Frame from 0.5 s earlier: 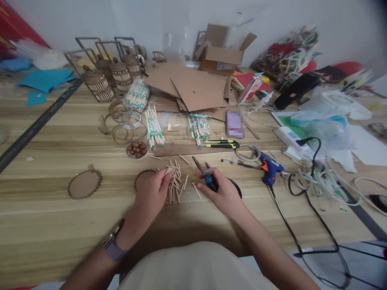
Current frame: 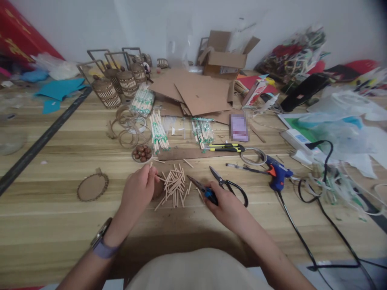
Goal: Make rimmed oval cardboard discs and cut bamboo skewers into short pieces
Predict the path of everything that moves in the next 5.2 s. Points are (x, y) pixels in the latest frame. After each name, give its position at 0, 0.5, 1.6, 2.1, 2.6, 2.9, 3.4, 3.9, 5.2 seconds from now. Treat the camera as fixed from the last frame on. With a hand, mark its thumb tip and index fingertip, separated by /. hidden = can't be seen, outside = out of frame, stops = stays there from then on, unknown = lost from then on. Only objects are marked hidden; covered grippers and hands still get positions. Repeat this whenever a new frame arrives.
blue-handled pliers: (205, 191) (197, 181) (335, 174) (318, 172) (267, 170) (243, 174) (209, 166) (214, 171) (204, 167)
bamboo sticks in green-printed wrapper: hidden hidden hidden hidden (144, 125) (176, 152) (198, 180) (200, 170) (194, 178)
bamboo sticks in green-printed wrapper: hidden hidden hidden hidden (155, 128) (191, 149) (204, 186) stops
right hand: (207, 198)/(203, 193) (203, 188)/(198, 181) (329, 174)/(333, 174) (306, 172)/(312, 172) (260, 174)/(264, 170) (237, 177)/(237, 173) (204, 173)/(206, 174) (203, 177)/(207, 177) (206, 178)/(206, 164)

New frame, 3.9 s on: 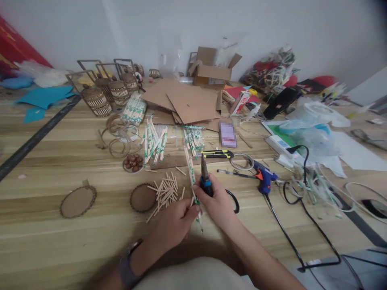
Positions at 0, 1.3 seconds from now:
blue-handled pliers: (205, 178) (196, 174)
bamboo sticks in green-printed wrapper: (192, 177) (185, 186)
left hand: (197, 204)/(192, 218) (186, 203)/(184, 219)
right hand: (195, 184)/(198, 185) (198, 185)/(197, 171)

